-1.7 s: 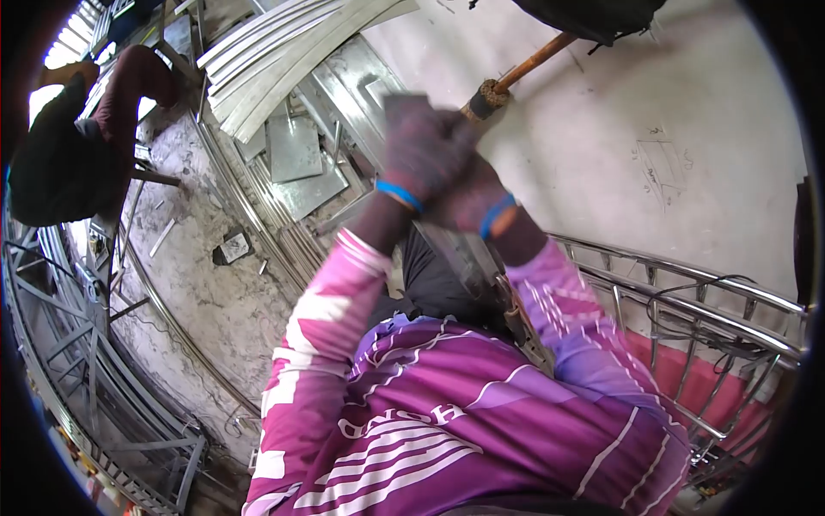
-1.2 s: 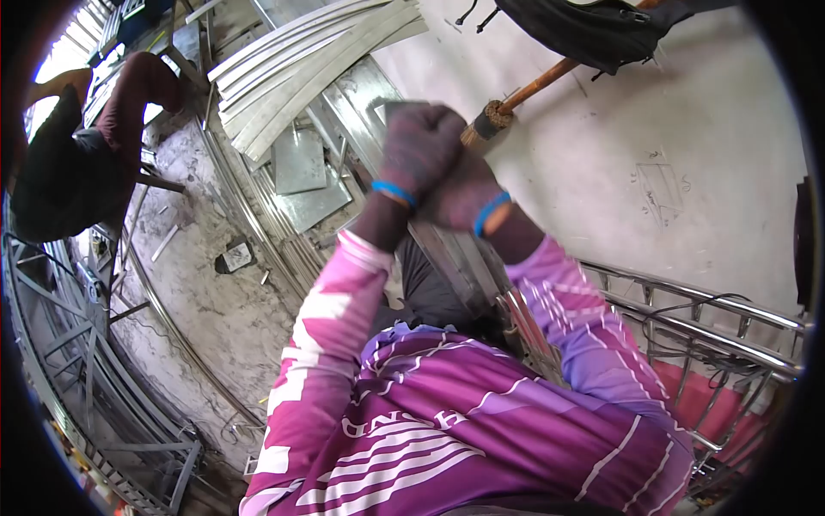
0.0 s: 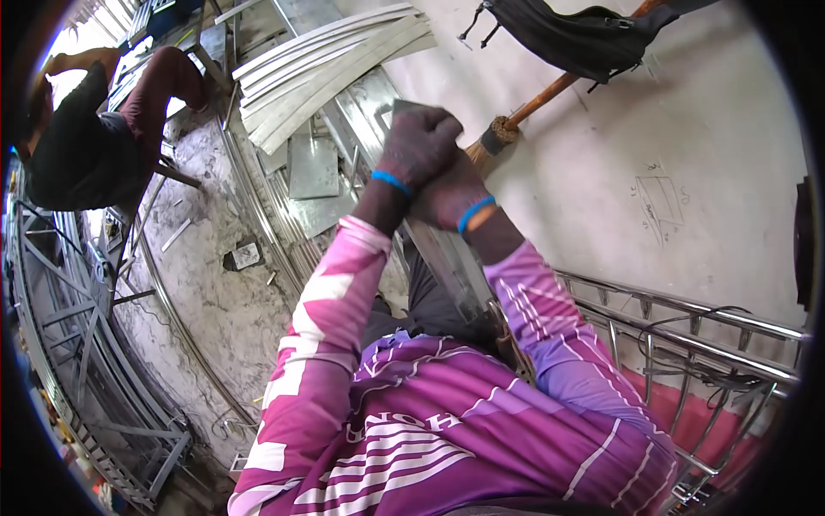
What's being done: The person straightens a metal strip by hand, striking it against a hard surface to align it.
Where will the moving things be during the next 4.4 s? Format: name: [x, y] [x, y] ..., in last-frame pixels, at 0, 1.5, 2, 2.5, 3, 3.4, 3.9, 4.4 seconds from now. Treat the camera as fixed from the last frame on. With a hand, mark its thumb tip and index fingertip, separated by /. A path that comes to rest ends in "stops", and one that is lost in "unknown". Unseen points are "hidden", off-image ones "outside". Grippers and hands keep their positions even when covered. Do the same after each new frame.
dark gray sanding pad: [409, 111] [445, 194] [389, 125] [435, 191] [445, 209] [407, 137] [464, 231] [396, 128]
left hand: [457, 126]/[454, 132] [447, 217]/[434, 178] [398, 137]/[383, 98] [436, 214]/[431, 172] [447, 241]/[442, 195] [414, 161]/[403, 118] [468, 254]/[463, 220] [402, 149]/[393, 111]
right hand: [403, 190]/[402, 159] [451, 197]/[458, 153] [395, 113]/[400, 83] [439, 198]/[444, 150] [448, 216]/[449, 174] [414, 138]/[412, 102] [467, 241]/[476, 199] [396, 124]/[399, 93]

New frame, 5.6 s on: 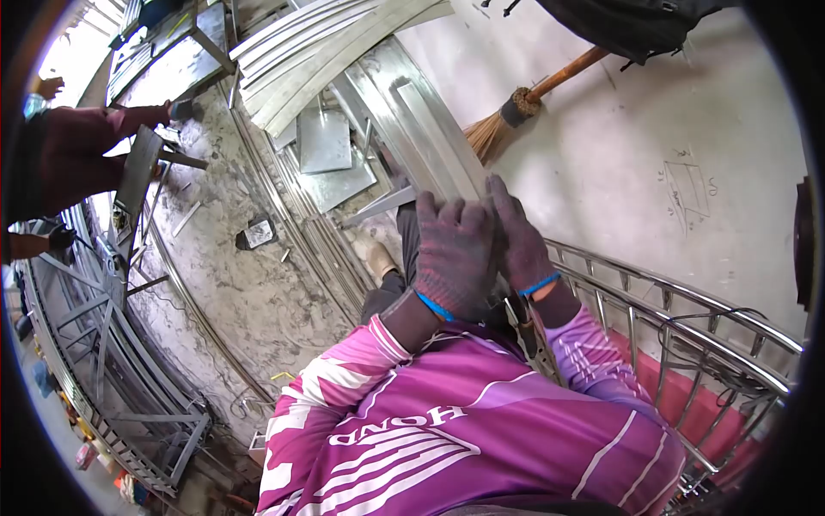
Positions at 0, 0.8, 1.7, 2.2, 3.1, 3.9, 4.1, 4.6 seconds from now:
dark gray sanding pad: [490, 217] [491, 224] [483, 219] [417, 108] [433, 127] [438, 140] [450, 163] hidden
left hand: [493, 241]/[486, 216] [497, 258]/[496, 214] [481, 250]/[483, 209] [417, 129]/[411, 94] [436, 156]/[427, 113] [440, 173]/[444, 129] [447, 193]/[446, 148] [505, 148]/[508, 126]
right hand: [488, 223]/[498, 176] [493, 231]/[494, 187] [485, 226]/[487, 176] [415, 107]/[420, 69] [434, 129]/[442, 84] [439, 141]/[443, 100] [449, 159]/[453, 117] [428, 164]/[427, 129]

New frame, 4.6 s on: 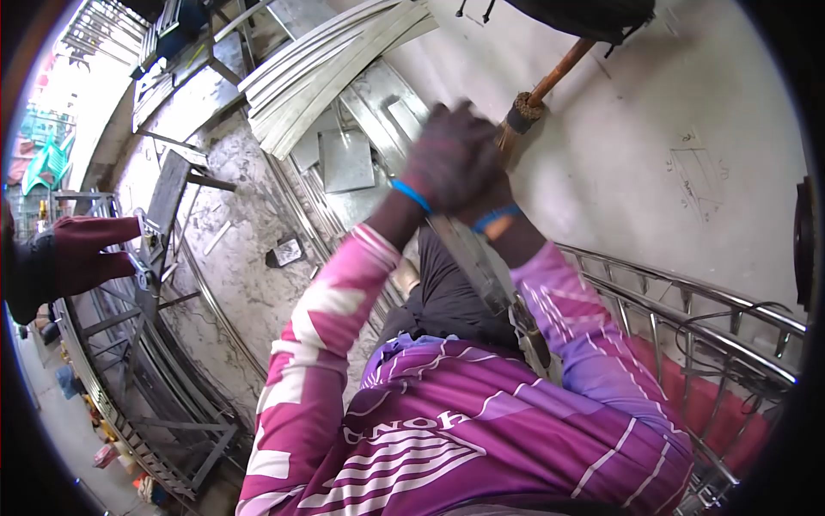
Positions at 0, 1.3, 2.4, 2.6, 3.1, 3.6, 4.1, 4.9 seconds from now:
left hand: [493, 153]/[496, 131] [437, 74]/[441, 73] [515, 197]/[510, 187] [543, 243]/[527, 239] [461, 110]/[462, 102] [501, 170]/[497, 164] [512, 187]/[507, 178] [507, 182]/[505, 159]
right hand: [428, 176]/[424, 142] [393, 123]/[396, 104] [465, 213]/[462, 181] [480, 250]/[483, 218] [416, 145]/[412, 121] [440, 189]/[433, 156] [445, 185]/[438, 146] [453, 203]/[447, 175]

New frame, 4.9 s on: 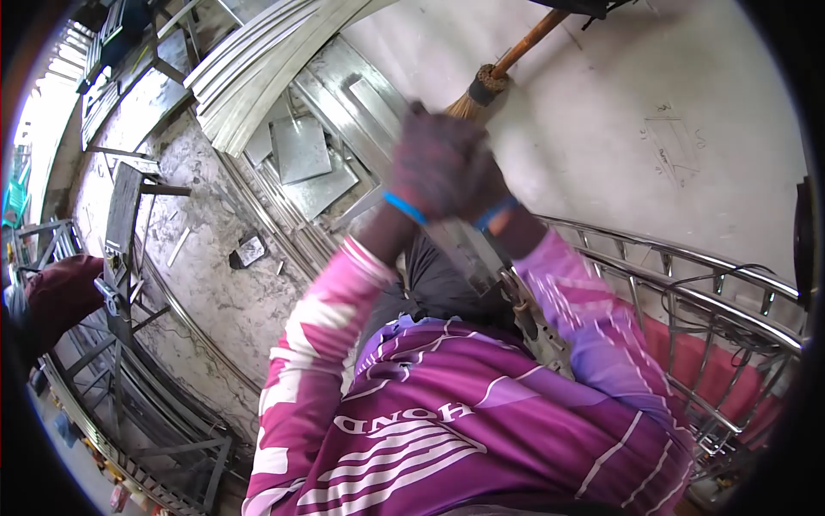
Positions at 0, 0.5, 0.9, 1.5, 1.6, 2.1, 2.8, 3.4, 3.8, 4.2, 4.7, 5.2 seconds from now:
left hand: [484, 158]/[480, 135] [428, 101]/[430, 81] [501, 191]/[501, 164] [404, 80]/[405, 64] [434, 98]/[428, 76] [481, 158]/[475, 126] [514, 226]/[512, 186] [474, 156]/[468, 113] [480, 162]/[472, 134] [437, 104]/[432, 77] [466, 137]/[461, 107] [495, 196]/[512, 178]
right hand: [425, 183]/[417, 154] [383, 135]/[378, 106] [443, 211]/[436, 174] [374, 121]/[374, 94] [389, 136]/[385, 109] [418, 182]/[414, 142] [440, 214]/[434, 177] [405, 164]/[397, 132] [420, 183]/[413, 147] [378, 139]/[375, 109] [410, 156]/[405, 117] [440, 186]/[440, 151]

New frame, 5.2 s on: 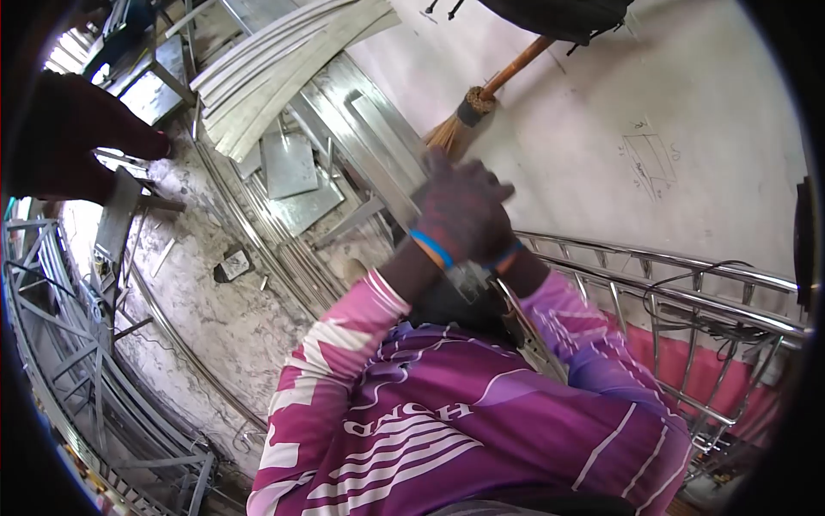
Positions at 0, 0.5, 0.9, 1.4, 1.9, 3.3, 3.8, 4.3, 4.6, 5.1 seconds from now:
left hand: [484, 208]/[500, 191] [403, 81]/[412, 74] [511, 240]/[509, 230] [423, 100]/[423, 90] [469, 167]/[465, 152] [507, 239]/[500, 222] [408, 91]/[409, 80] [516, 241]/[502, 232] [442, 118]/[436, 114] [505, 240]/[496, 226]
right hand: [431, 199]/[432, 166] [360, 128]/[362, 114] [429, 227]/[424, 196] [372, 143]/[371, 123] [410, 175]/[406, 139] [433, 237]/[429, 196] [359, 123]/[358, 94] [441, 237]/[437, 204] [387, 150]/[381, 119] [449, 235]/[447, 197]

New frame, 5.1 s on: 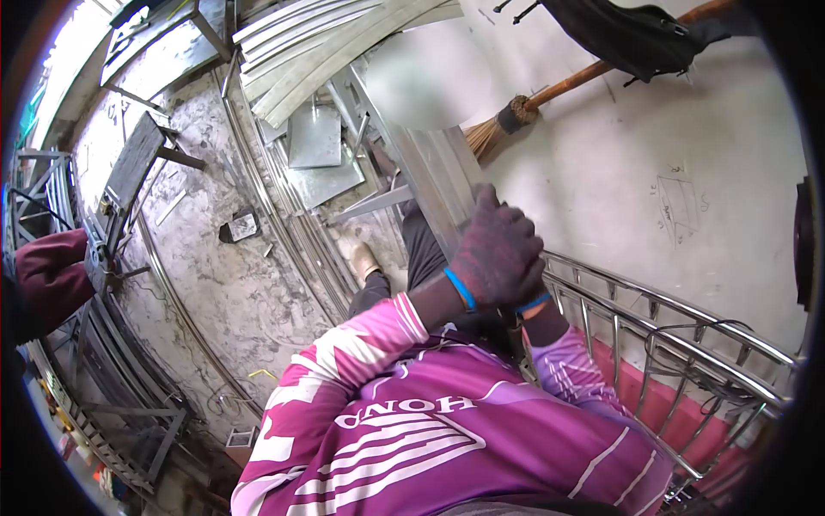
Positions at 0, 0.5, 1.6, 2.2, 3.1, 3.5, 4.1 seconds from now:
left hand: [530, 257]/[523, 241] [463, 77]/[460, 72] [513, 217]/[515, 194] [453, 76]/[454, 67] [481, 111]/[483, 99] [528, 237]/[529, 216] [525, 248]/[525, 227]
right hand: [474, 241]/[479, 202] [404, 113]/[406, 82] [461, 182]/[479, 153] [395, 109]/[402, 92] [424, 142]/[422, 118] [474, 237]/[476, 202] [469, 247]/[472, 215]

